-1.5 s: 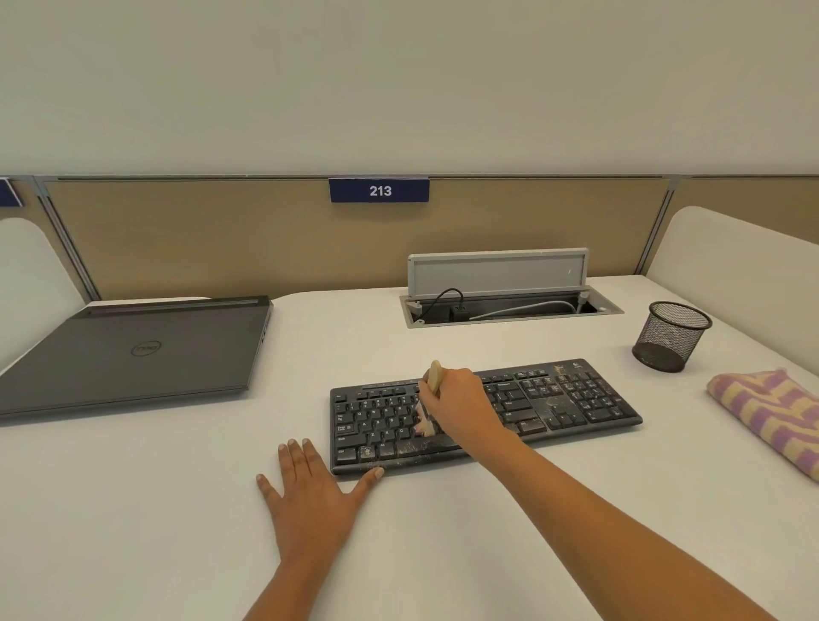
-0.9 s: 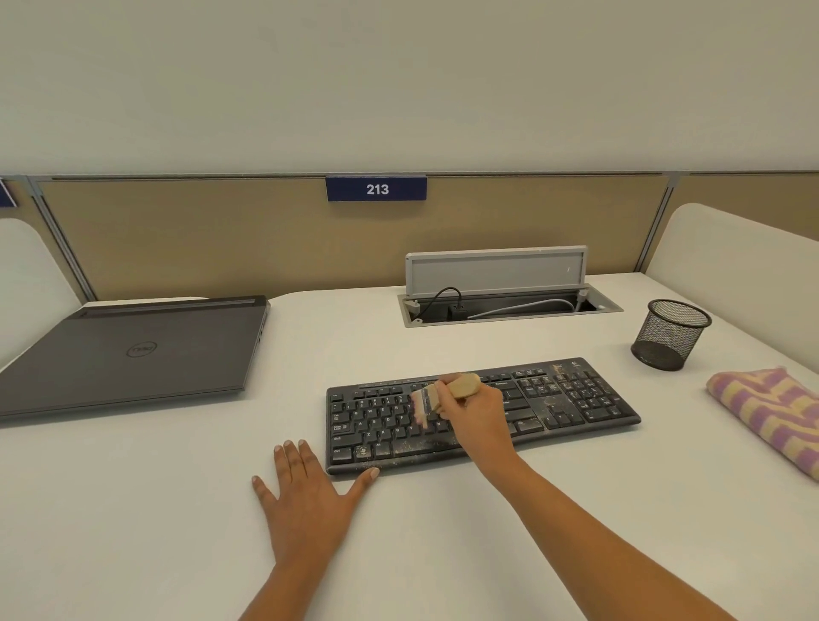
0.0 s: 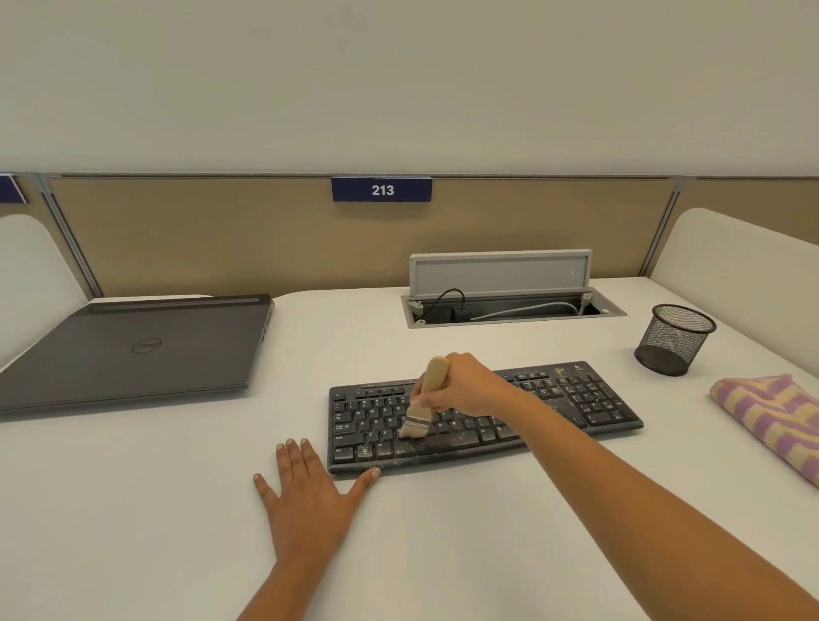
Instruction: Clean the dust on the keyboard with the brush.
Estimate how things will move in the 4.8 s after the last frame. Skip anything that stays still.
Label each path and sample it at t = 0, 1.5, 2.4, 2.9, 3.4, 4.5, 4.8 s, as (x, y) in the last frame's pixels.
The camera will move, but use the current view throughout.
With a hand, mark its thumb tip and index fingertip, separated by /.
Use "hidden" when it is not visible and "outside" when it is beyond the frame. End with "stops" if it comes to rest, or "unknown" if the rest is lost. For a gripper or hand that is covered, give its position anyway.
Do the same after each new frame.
wooden-handled paint brush: (424, 399) (443, 393) (478, 389) (459, 390) (451, 384) (474, 379) (467, 383)
right hand: (415, 396)/(413, 392) (436, 367)/(446, 385) (461, 381)/(471, 384) (452, 370)/(462, 386) (445, 359)/(456, 371) (457, 377)/(469, 365) (457, 363)/(470, 372)

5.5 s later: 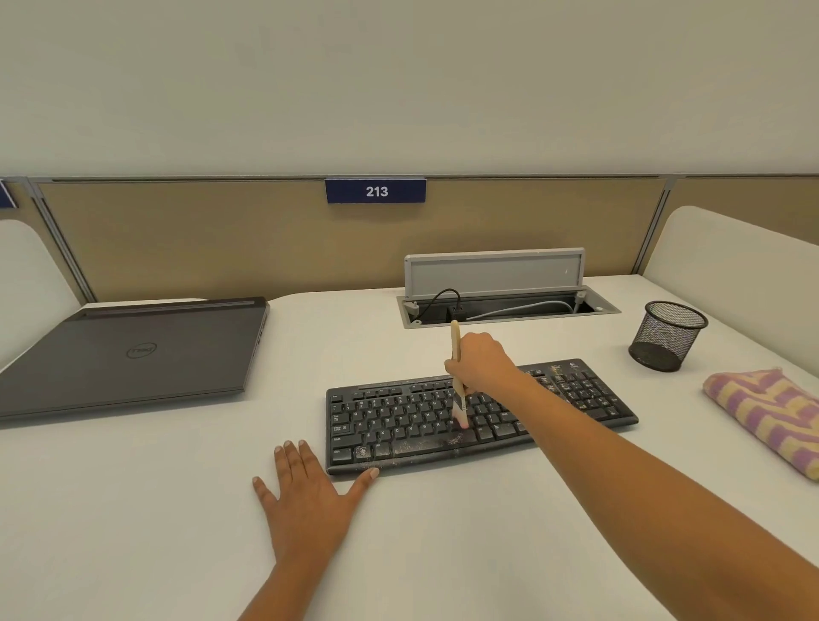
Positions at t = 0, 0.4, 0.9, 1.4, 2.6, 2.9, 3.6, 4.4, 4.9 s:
wooden-handled paint brush: (458, 378) (464, 395) (424, 398) (467, 404) (480, 393) (476, 383) (473, 391) (486, 387) (484, 377)
right hand: (449, 359)/(457, 360) (452, 376)/(458, 377) (411, 390)/(417, 390) (455, 391)/(469, 390) (470, 375)/(482, 369) (469, 372)/(483, 367) (463, 404)/(468, 380) (477, 378)/(490, 370) (474, 364)/(489, 361)

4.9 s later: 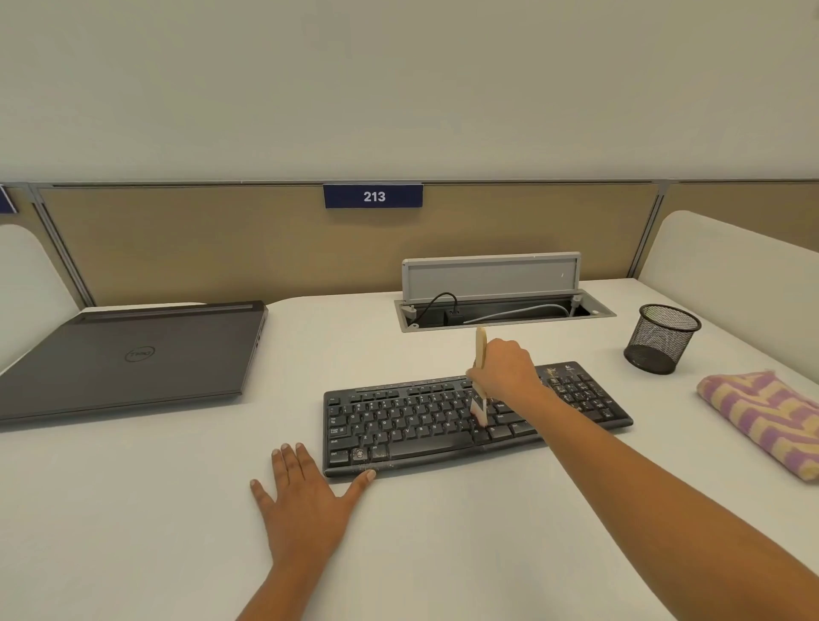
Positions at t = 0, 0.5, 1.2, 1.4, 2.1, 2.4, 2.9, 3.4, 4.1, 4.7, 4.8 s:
wooden-handled paint brush: (480, 379) (486, 397) (487, 390) (494, 382) (490, 381) (487, 375) (503, 382) (506, 386) (501, 389) (500, 392) (507, 389)
right hand: (470, 367)/(485, 363) (475, 385)/(484, 380) (476, 391)/(485, 366) (478, 374)/(495, 360) (483, 360)/(493, 363) (479, 355)/(492, 359) (494, 366)/(504, 391) (495, 364)/(511, 371) (490, 370)/(504, 368) (494, 401)/(496, 394) (499, 398)/(505, 391)

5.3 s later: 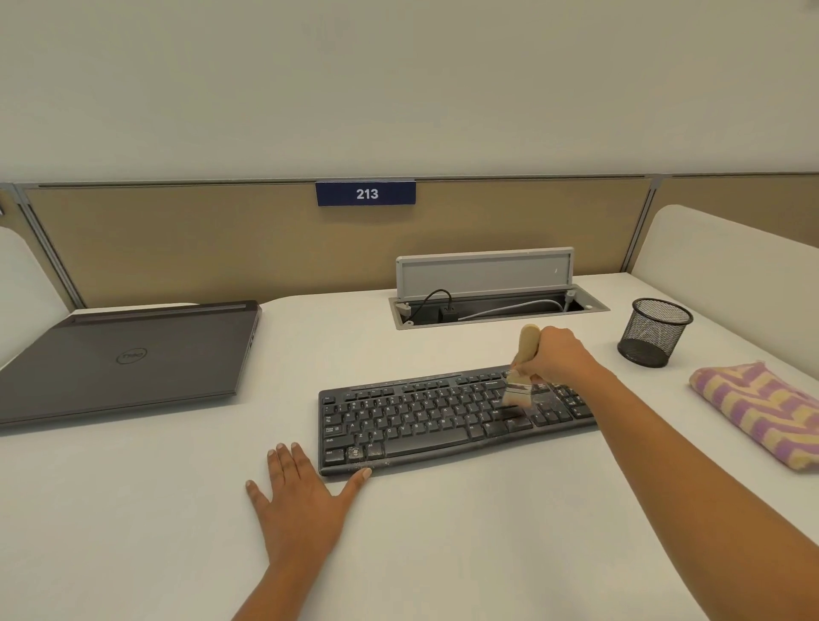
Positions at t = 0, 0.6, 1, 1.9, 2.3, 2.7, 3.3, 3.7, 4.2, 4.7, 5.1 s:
wooden-handled paint brush: (522, 368) (531, 368) (541, 386) (345, 407) (356, 430) (355, 410) (356, 407) (353, 421) (365, 433) (342, 416) (335, 430)
left hand: (361, 463)/(290, 444) (361, 464)/(290, 445) (364, 464)/(288, 442) (357, 491)/(282, 464) (360, 497)/(288, 462) (362, 501)/(292, 460) stops
right hand: (512, 367)/(531, 353) (532, 349)/(545, 363) (538, 373)/(548, 379) (342, 400)/(337, 398) (352, 421)/(356, 420) (352, 393)/(357, 404) (353, 382)/(360, 407) (345, 395)/(359, 421) (351, 427)/(370, 420) (334, 403)/(335, 413) (329, 405)/(340, 428)

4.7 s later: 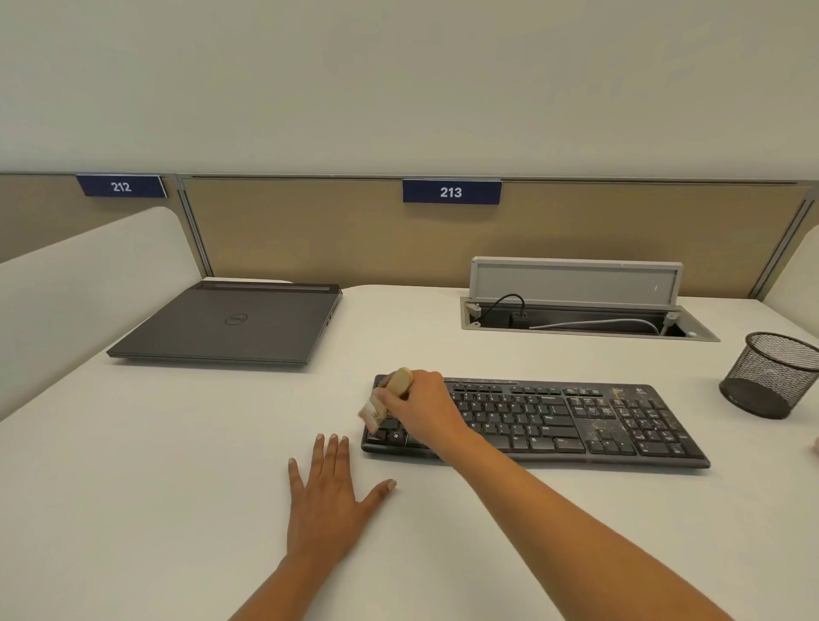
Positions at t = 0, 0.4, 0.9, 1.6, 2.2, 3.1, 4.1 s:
wooden-handled paint brush: (385, 399) (377, 410) (425, 416) (390, 407) (393, 412) (409, 413) (417, 415)
left hand: (388, 482)/(341, 428) (388, 482)/(343, 428) (394, 484)/(349, 429) (390, 487)/(352, 423) (392, 490)/(358, 424) stops
right hand: (379, 386)/(380, 395) (375, 387)/(381, 409) (415, 396)/(428, 409) (391, 385)/(392, 412) (393, 391)/(399, 412) (410, 400)/(417, 414) (415, 394)/(417, 412)

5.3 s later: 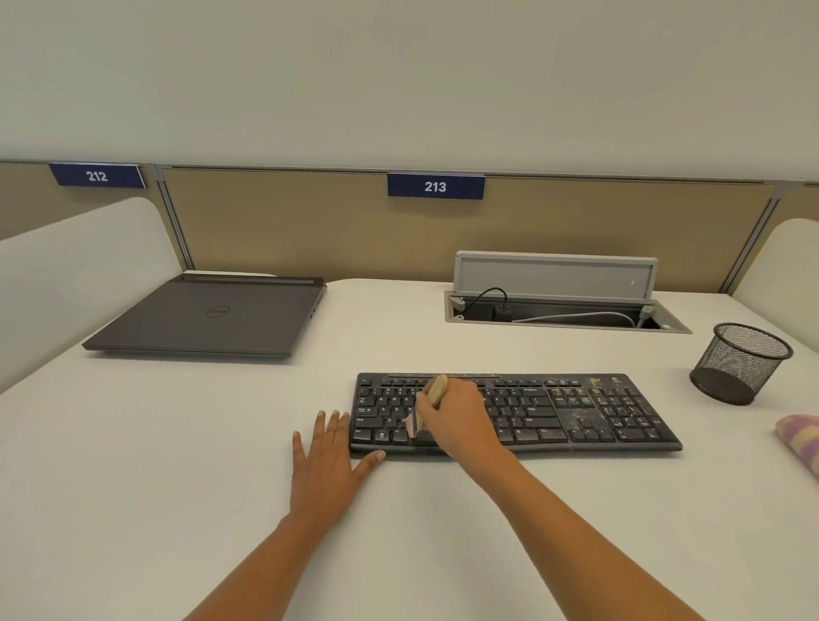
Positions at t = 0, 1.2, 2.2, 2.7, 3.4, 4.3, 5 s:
wooden-handled paint brush: (426, 405) (408, 403) (447, 393) (422, 403) (422, 394) (501, 404) (448, 413)
right hand: (423, 387)/(423, 411) (402, 389)/(399, 396) (441, 374)/(446, 375) (420, 383)/(418, 398) (418, 394)/(415, 391) (495, 385)/(498, 391) (441, 414)/(438, 412)

